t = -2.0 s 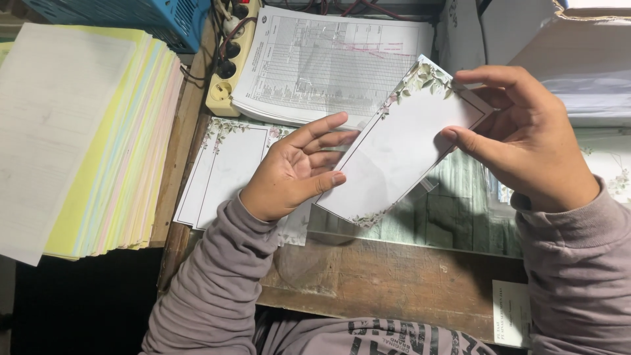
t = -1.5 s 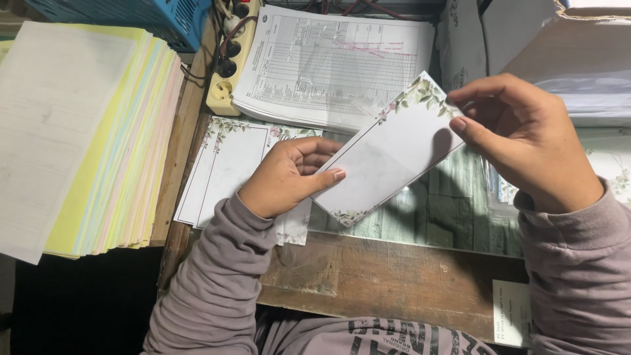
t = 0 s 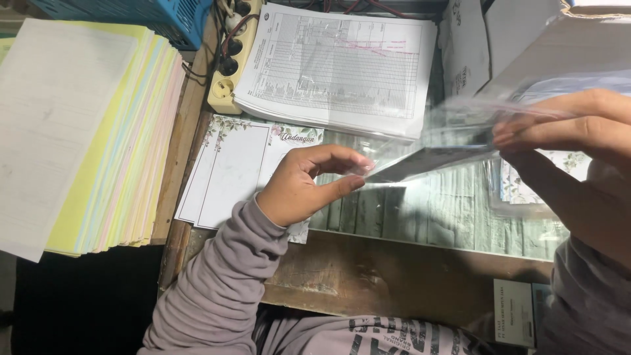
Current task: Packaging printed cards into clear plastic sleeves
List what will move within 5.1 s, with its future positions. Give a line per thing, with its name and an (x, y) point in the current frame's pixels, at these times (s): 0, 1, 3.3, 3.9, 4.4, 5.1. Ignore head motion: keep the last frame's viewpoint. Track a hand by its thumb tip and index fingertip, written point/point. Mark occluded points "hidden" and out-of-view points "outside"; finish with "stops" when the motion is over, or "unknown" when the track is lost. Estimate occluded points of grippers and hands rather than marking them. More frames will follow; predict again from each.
white floral invitation card: (434, 163) (408, 168) (572, 177) (574, 172) stops
clear plastic sleeve: (444, 148) (423, 151) (579, 176) stops
white floral invitation card: (251, 176) (251, 176) (251, 176) (251, 176) (251, 176) (222, 185)
left hand: (362, 182)/(366, 164) (352, 169)/(350, 167) (364, 186)/(366, 170) (318, 196)/(290, 161) (326, 194)/(288, 142) (306, 182)/(297, 163)
right hand: (498, 154)/(499, 146) (497, 112)/(502, 103) outside (412, 234)/(406, 226) (359, 205)/(361, 205) (361, 196)/(362, 198)

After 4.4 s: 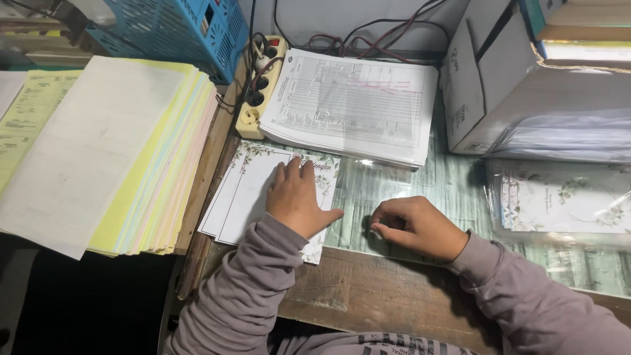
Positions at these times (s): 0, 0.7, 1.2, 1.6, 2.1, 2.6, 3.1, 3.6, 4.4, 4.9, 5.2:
white floral invitation card: (264, 192) (264, 192) (327, 185) (371, 196) (358, 195) (370, 205) (386, 196) (392, 201) (393, 205) (424, 190) (411, 193)
left hand: (340, 213)/(308, 165) (323, 201)/(315, 184) (281, 173)/(277, 113) (337, 182)/(316, 137) (346, 177)/(345, 154) (361, 187)/(361, 164) (367, 189)/(364, 181) (372, 209)/(360, 188) (373, 204)/(364, 189) (353, 176)/(343, 161) (359, 188)/(343, 153)
right hand: (372, 224)/(373, 224) (374, 216)/(374, 217) (390, 198)/(382, 175) (410, 191)/(427, 166) (365, 242)/(352, 211) (391, 200)/(404, 156) (404, 190)/(410, 191) (406, 191)/(406, 179) (406, 197)/(404, 183) (436, 168)/(425, 161) (427, 173)/(413, 162)

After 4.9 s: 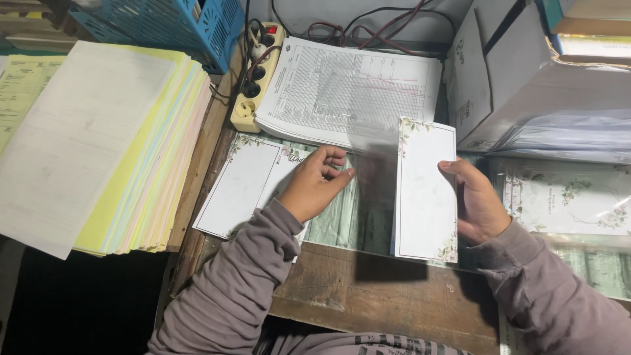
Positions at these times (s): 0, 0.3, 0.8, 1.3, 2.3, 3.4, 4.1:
white floral invitation card: (426, 189) (414, 192) (438, 189) (508, 229) (477, 253) (447, 280) (508, 148)
clear plastic sleeve: (370, 153) (370, 153) (370, 153) (371, 171) (373, 204) (341, 217) (362, 228)
left hand: (352, 174)/(342, 157) (359, 186)/(342, 148) (365, 206)/(365, 172) (359, 168)/(363, 163) (349, 168)/(352, 207) (359, 171)/(368, 170) (373, 200)/(384, 196)
right hand: (438, 166)/(427, 158) (429, 171)/(415, 159) (455, 160)/(437, 162) (494, 200)/(443, 194) (468, 182)/(425, 195) (436, 236)/(453, 254) (506, 176)/(511, 177)

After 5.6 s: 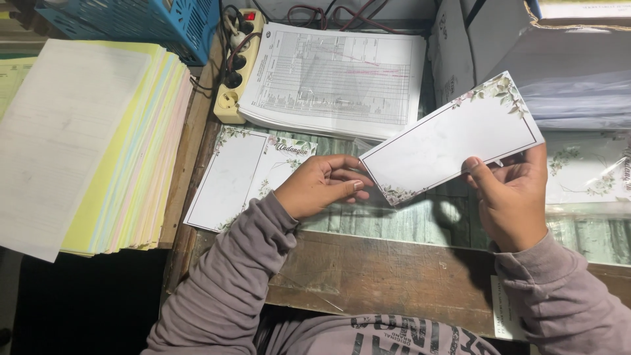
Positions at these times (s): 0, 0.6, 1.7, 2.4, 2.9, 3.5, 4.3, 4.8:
white floral invitation card: (451, 138) (420, 169) (357, 232) (397, 185) (400, 192) (435, 143) (551, 134) (562, 133)
clear plastic sleeve: (350, 222) (355, 227) (368, 219) (401, 165) (410, 173) (453, 129) (562, 135) (573, 134)
left hand: (361, 184)/(368, 175) (365, 187)/(378, 161) (357, 186)/(372, 170) (361, 187)/(367, 172) (362, 188)/(367, 176) (372, 188)/(372, 173) (393, 205)/(390, 179) (387, 206)/(395, 198)
right hand: (470, 159)/(505, 125) (437, 188)/(446, 153) (430, 198)/(413, 193) (455, 173)/(481, 120) (438, 185)/(441, 167) (526, 190)/(593, 203) (605, 142)/(600, 146) (608, 132)/(603, 133)

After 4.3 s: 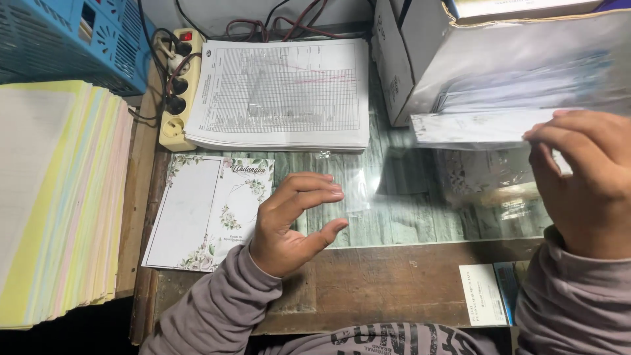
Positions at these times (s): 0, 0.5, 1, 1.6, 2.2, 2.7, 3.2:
white floral invitation card: (488, 128) (502, 122) (502, 161) stops
clear plastic sleeve: (498, 128) (512, 122) (502, 163) stops
left hand: (347, 223)/(338, 198) (342, 225)/(347, 216) (294, 205)/(269, 176) (272, 202)/(237, 168) (281, 199)/(252, 166) (279, 196)/(254, 170) (280, 187)/(269, 171)
right hand: (537, 130)/(532, 136) (542, 116)/(537, 118) (457, 173)/(457, 154) (372, 235)/(351, 215) (374, 226)/(363, 209) (380, 223)/(369, 206) (381, 228)/(366, 203)

